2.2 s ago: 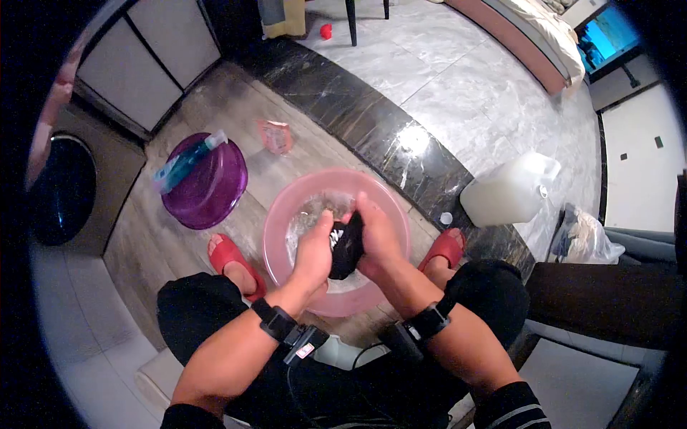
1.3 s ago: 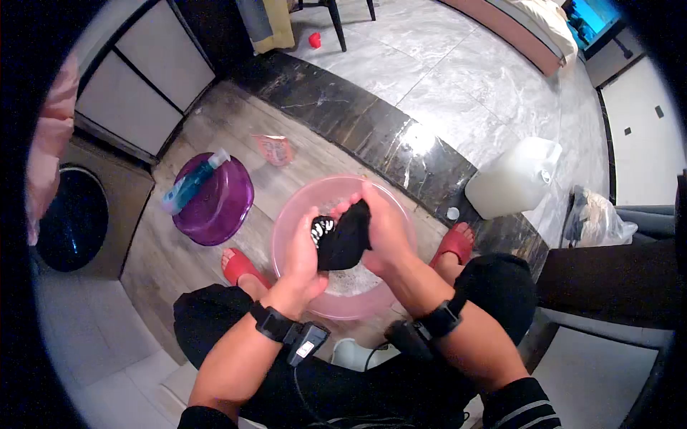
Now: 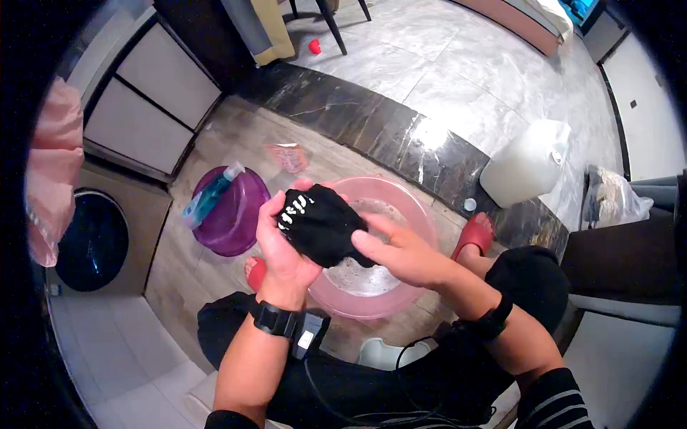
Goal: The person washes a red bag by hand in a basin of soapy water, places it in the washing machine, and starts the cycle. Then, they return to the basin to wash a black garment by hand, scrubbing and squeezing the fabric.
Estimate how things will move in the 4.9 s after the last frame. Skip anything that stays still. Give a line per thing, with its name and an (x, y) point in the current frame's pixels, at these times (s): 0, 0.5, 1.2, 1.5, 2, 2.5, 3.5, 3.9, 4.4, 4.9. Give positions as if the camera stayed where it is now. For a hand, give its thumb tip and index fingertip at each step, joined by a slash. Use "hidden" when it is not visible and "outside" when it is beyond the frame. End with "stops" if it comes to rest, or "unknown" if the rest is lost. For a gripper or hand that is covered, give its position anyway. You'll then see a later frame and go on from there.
black garment with white lettering: (322, 225) (337, 228) (384, 236) (389, 225) (359, 226) (353, 225) (333, 219) (347, 215) (355, 210) (387, 213)
left hand: (280, 191)/(310, 182) (286, 204)/(310, 181) (347, 236)/(344, 213) (383, 268)/(379, 226) (330, 209)/(364, 203) (326, 209)/(354, 204) (342, 229)/(338, 202) (318, 209)/(328, 201) (307, 204)/(300, 197) (320, 227)/(314, 216)
right hand: (358, 235)/(359, 220) (371, 224)/(363, 229) (387, 189)/(376, 203) (398, 183)/(391, 189) (381, 200)/(382, 193) (384, 218)/(384, 207) (366, 248)/(369, 217) (391, 198)/(383, 189) (424, 183)/(417, 172) (427, 166)/(417, 162)

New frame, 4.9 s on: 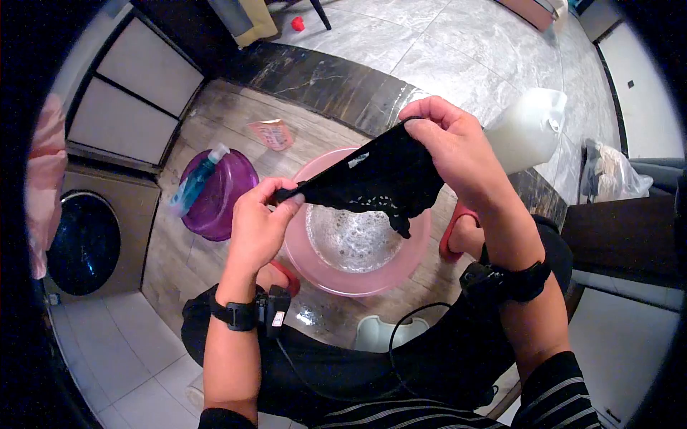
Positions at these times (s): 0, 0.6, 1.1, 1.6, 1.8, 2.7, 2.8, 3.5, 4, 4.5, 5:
black garment with white lettering: (370, 179) (333, 190) (340, 195) (338, 189) (343, 189) (341, 192) (341, 194) (343, 194) (342, 196) (340, 195) (334, 203)
left hand: (300, 199)/(293, 188) (277, 180)/(270, 178) (266, 190)/(259, 187) (258, 192)/(255, 179) (260, 197)/(258, 183) (261, 194)/(270, 190) (260, 194)/(269, 190) (261, 191)/(265, 185) (254, 189)/(263, 198) (250, 193)/(261, 199) (282, 183)/(302, 181)
right hand: (411, 125)/(400, 122) (389, 166)/(391, 155) (398, 167)/(391, 151) (413, 155)/(403, 138) (415, 152)/(404, 139) (413, 153)/(401, 151) (413, 154)/(401, 152) (409, 155)/(394, 154) (406, 154)/(387, 158) (405, 149)/(388, 154) (369, 175)/(356, 172)

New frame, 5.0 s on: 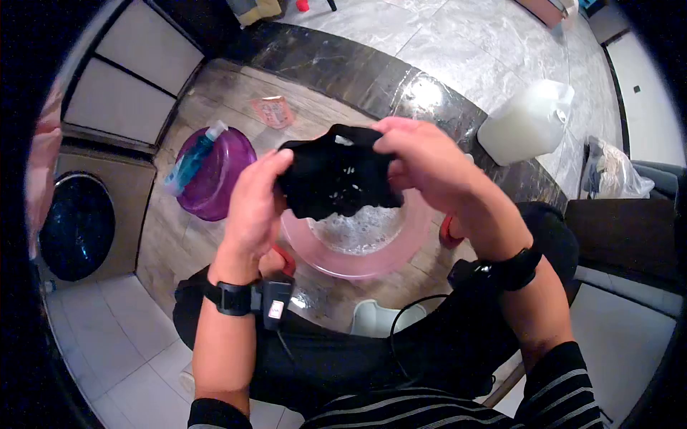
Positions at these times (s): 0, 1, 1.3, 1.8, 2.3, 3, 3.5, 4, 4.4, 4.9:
black garment with white lettering: (339, 175) (334, 175) (347, 174) (337, 197) (348, 218) (351, 174) (355, 181) (353, 196) (350, 218) (333, 189)
left hand: (285, 151)/(306, 152) (310, 184)/(323, 162) (323, 188)/(337, 165) (319, 227)/(325, 211) (274, 210)/(275, 188) (242, 219)/(236, 190) (243, 220)/(234, 188) (248, 211)/(247, 191) (272, 209)/(275, 192) (299, 149)/(337, 160)
right hand: (379, 146)/(364, 144) (342, 199)/(335, 162) (343, 183)/(338, 159) (334, 222)/(331, 200) (360, 256)/(357, 244) (357, 226)/(341, 190) (361, 215)/(350, 199) (371, 239)/(367, 216) (362, 228)/(344, 209) (351, 196)/(322, 170)

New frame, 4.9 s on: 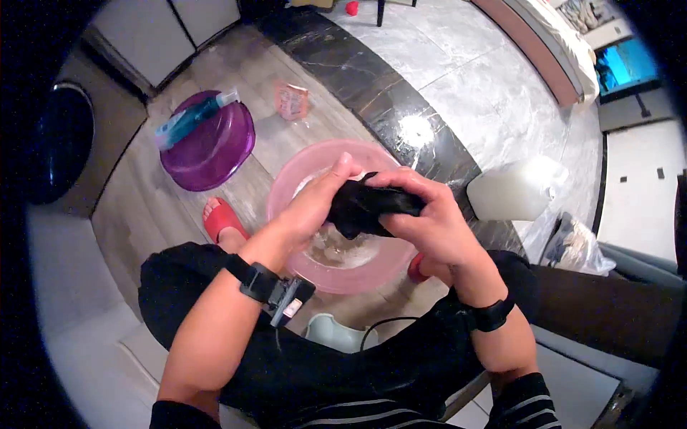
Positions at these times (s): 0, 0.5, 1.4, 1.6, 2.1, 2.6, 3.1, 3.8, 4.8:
black garment with white lettering: (367, 206) (360, 192) (365, 181) (363, 177) (394, 181) (359, 180) (355, 184) (339, 175) (376, 197)
left hand: (343, 154)/(367, 177) (335, 163)/(368, 177) (338, 153)/(357, 154) (336, 150)/(345, 149) (368, 174)/(377, 153) (329, 134)/(358, 158) (333, 135)/(364, 148) (328, 130)/(349, 142) (348, 164)/(358, 174)
right hand: (392, 220)/(373, 186) (350, 201)/(365, 175) (405, 156)/(374, 160) (391, 167)/(369, 174) (422, 156)/(421, 146) (342, 209)/(351, 173) (388, 163)/(371, 155) (361, 181)/(364, 152) (392, 150)/(370, 165)

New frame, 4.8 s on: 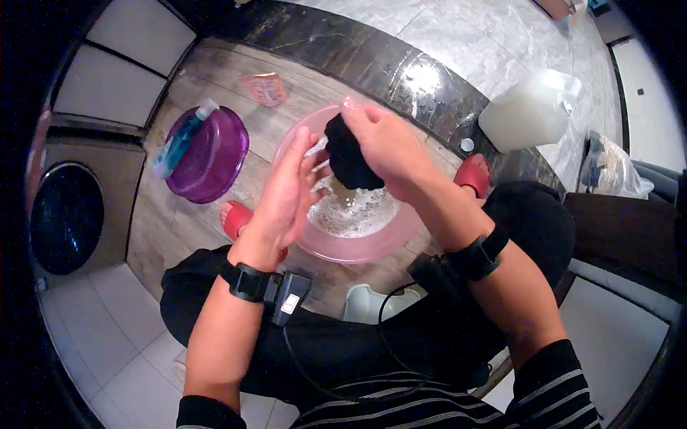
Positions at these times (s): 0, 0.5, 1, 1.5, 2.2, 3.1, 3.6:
black garment with white lettering: (350, 156) (318, 144) (325, 140) (319, 158) (333, 173) (291, 138) (349, 153)
left hand: (302, 132)/(326, 138) (264, 131)/(306, 109) (274, 121)/(319, 111) (300, 143)/(329, 142) (321, 143)/(341, 147) (275, 121)/(308, 116) (308, 132)/(338, 127)
right hand: (345, 101)/(338, 124) (393, 85)/(363, 100) (366, 82)/(344, 94) (300, 163)/(318, 164) (341, 102)/(337, 122) (302, 161)/(306, 134) (385, 85)/(354, 103)

